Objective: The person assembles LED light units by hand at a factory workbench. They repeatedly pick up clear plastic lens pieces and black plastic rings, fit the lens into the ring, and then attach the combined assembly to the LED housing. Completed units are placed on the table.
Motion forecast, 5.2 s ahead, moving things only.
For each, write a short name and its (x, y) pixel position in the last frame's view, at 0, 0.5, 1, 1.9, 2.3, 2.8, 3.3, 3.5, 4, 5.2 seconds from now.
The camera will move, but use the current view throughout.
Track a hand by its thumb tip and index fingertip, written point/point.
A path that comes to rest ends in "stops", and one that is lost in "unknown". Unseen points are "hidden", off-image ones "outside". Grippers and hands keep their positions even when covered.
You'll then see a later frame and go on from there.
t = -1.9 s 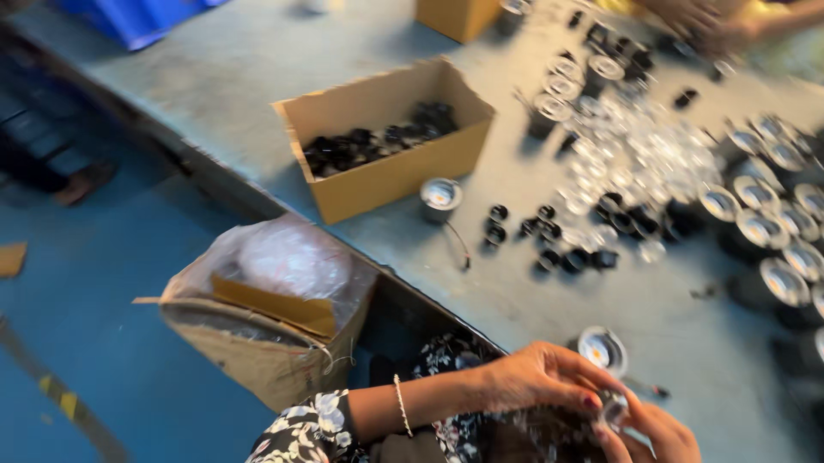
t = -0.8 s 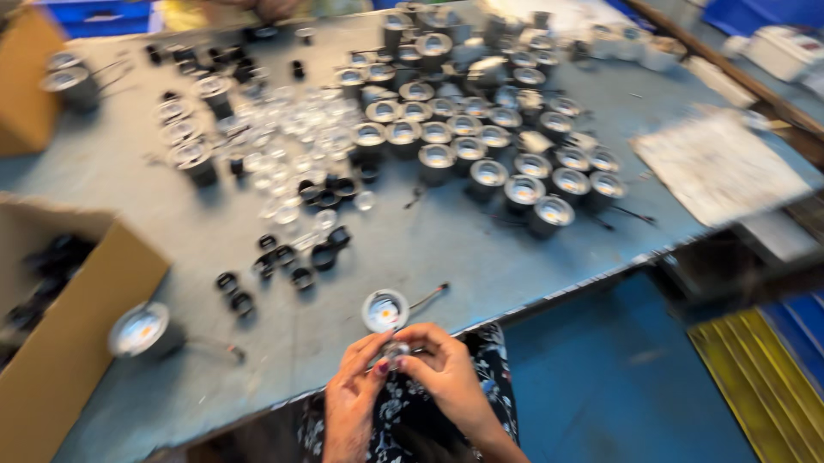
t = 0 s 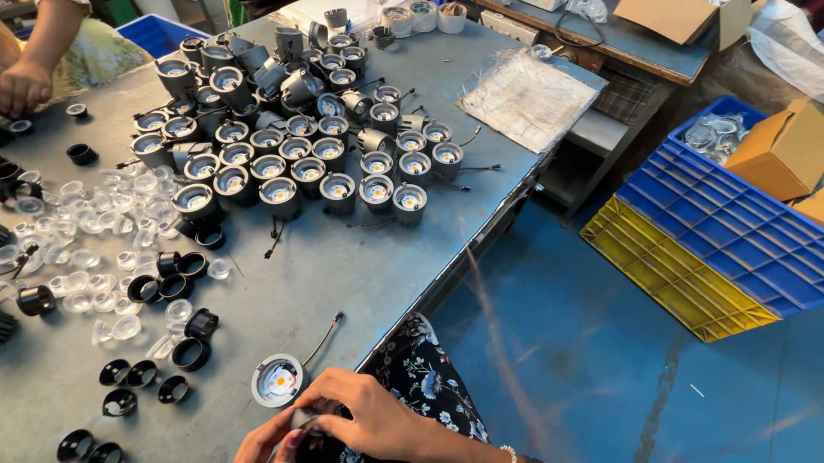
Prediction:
black ring with clear lens: (303, 421) (297, 423) (304, 425) (285, 429) (284, 430) (291, 417) (299, 416) (303, 422) (305, 420) (303, 443)
left hand: (294, 429)/(290, 407) (293, 433)/(292, 408) (301, 437)/(299, 415) (289, 432)/(287, 410) (281, 432)/(270, 428) (284, 428)/(279, 418) (292, 441)/(284, 413) (295, 450)/(285, 419) (306, 450)/(288, 416) outside/(273, 444)
right hand: (317, 425)/(304, 401) (313, 430)/(303, 407) (315, 433)/(308, 416) (292, 433)/(282, 416) (294, 432)/(288, 416) (292, 424)/(293, 404) (312, 422)/(297, 398) (318, 428)/(304, 403) (313, 429)/(302, 398) (320, 440)/(307, 425)

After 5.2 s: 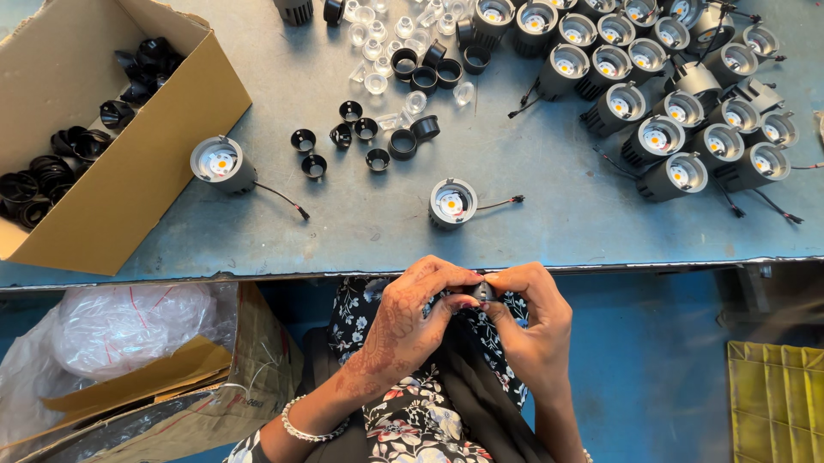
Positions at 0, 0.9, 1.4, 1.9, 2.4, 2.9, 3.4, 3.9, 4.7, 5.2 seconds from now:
grey LED housing with wire: (452, 205) (452, 205) (452, 205) (452, 205) (452, 205) (465, 226) stops
black ring with clear lens: (483, 293) (492, 300) (482, 304) (476, 292) (501, 246) (487, 222) (471, 216) (460, 217) stops
left hand: (469, 299)/(474, 275) (481, 319)/(487, 285) (469, 317)/(474, 289) (466, 299)/(465, 280) (470, 244)/(423, 177) (468, 250)/(468, 195) stops
right hand: (485, 302)/(491, 284) (498, 306)/(504, 281) (485, 312)/(495, 291) (479, 298)/(487, 281) (493, 258)/(500, 223) (503, 228)/(489, 202) (474, 233)/(475, 200) (464, 232)/(452, 204) (465, 231)/(454, 206) (474, 228)/(455, 208)

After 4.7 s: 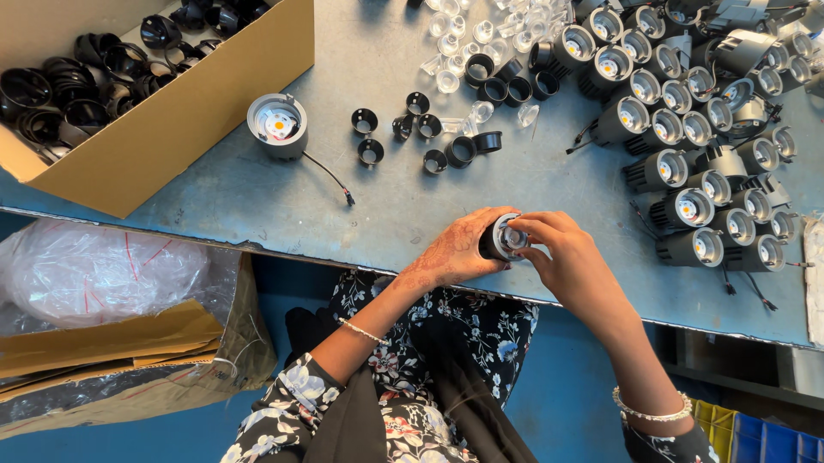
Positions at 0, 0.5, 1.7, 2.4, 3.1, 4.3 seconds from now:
grey LED housing with wire: (503, 239) (504, 239) (510, 235) (512, 236) (509, 219) outside
black ring with clear lens: (514, 237) (515, 237) (520, 234) (529, 237) (502, 210) outside
left hand: (509, 270)/(515, 212) (510, 271)/(516, 214) (512, 267)/(516, 212) (512, 266)/(513, 212) (518, 241)/(499, 187) outside
right hand: (516, 253)/(511, 224) (523, 251)/(509, 225) (526, 251)/(504, 224) (523, 246)/(509, 224) (614, 208)/(604, 206) (616, 206)/(606, 202)

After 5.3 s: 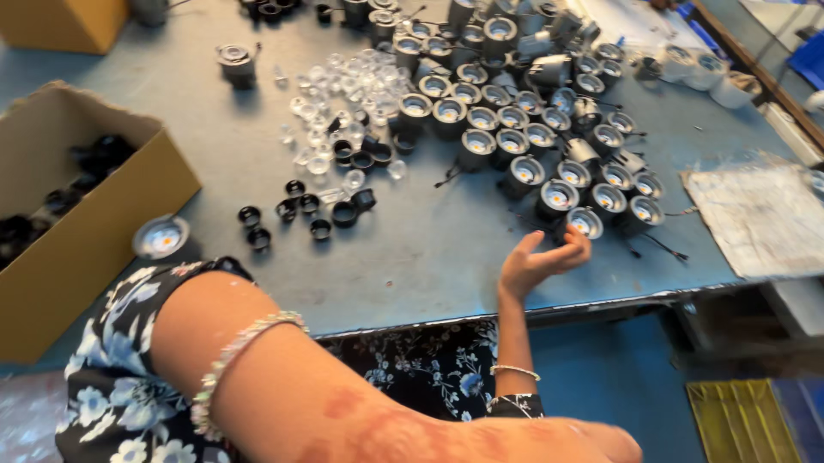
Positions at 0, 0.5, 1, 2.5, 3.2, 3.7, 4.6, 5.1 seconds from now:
grey LED housing with wire: (581, 228) (572, 221) (471, 267) (424, 258) stops
black plastic ring: (321, 229) (321, 229) (321, 229) (316, 233) (376, 301) (397, 313) (399, 331) (403, 335)
clear plastic lens: hidden hidden hidden hidden (394, 320) (432, 312) (403, 329) (407, 334)
left hand: outside/(604, 457) outside/(481, 458) (296, 222)/(290, 204) (332, 246)/(322, 233) (366, 311)/(376, 307) (388, 312)/(393, 314) (390, 335)/(396, 316) (392, 336)/(403, 323)
right hand: (536, 234)/(569, 227) (547, 221)/(593, 221) (446, 273)/(496, 249) (423, 280)/(448, 254) (377, 342)/(394, 312) (425, 326)/(430, 311) (399, 352)/(402, 314) (398, 353)/(410, 325)

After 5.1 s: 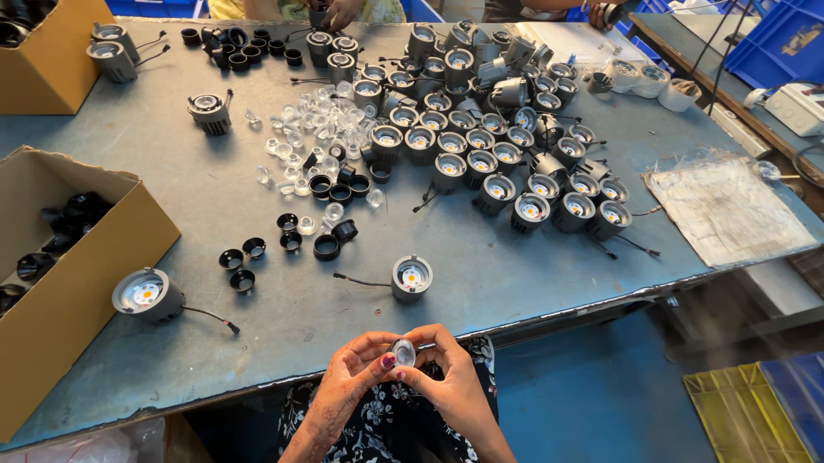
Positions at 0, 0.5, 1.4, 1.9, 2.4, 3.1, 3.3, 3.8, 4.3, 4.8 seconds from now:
black plastic ring: (400, 354) (398, 348) (390, 326) (389, 328) (388, 329) (380, 327) (381, 327) (379, 330) (359, 329) (356, 324)
clear plastic lens: (404, 352) (401, 347) (395, 325) (394, 326) (392, 327) (385, 326) (385, 325) (383, 328) (361, 326) (360, 325)
left hand: (389, 356)/(399, 343) (388, 350)/(397, 337) outside outside/(401, 448) outside (342, 335)/(344, 319) (344, 336)/(344, 322) (343, 341)/(343, 325) (360, 333)/(360, 308) (352, 335)/(355, 312)
right hand: (397, 372)/(405, 343) (396, 364)/(402, 339) (390, 340)/(395, 315) (386, 341)/(393, 315) (387, 342)/(393, 316) (378, 342)/(386, 316) (379, 341)/(386, 317) (377, 346)/(386, 318) (360, 345)/(361, 314) (357, 342)/(361, 313)

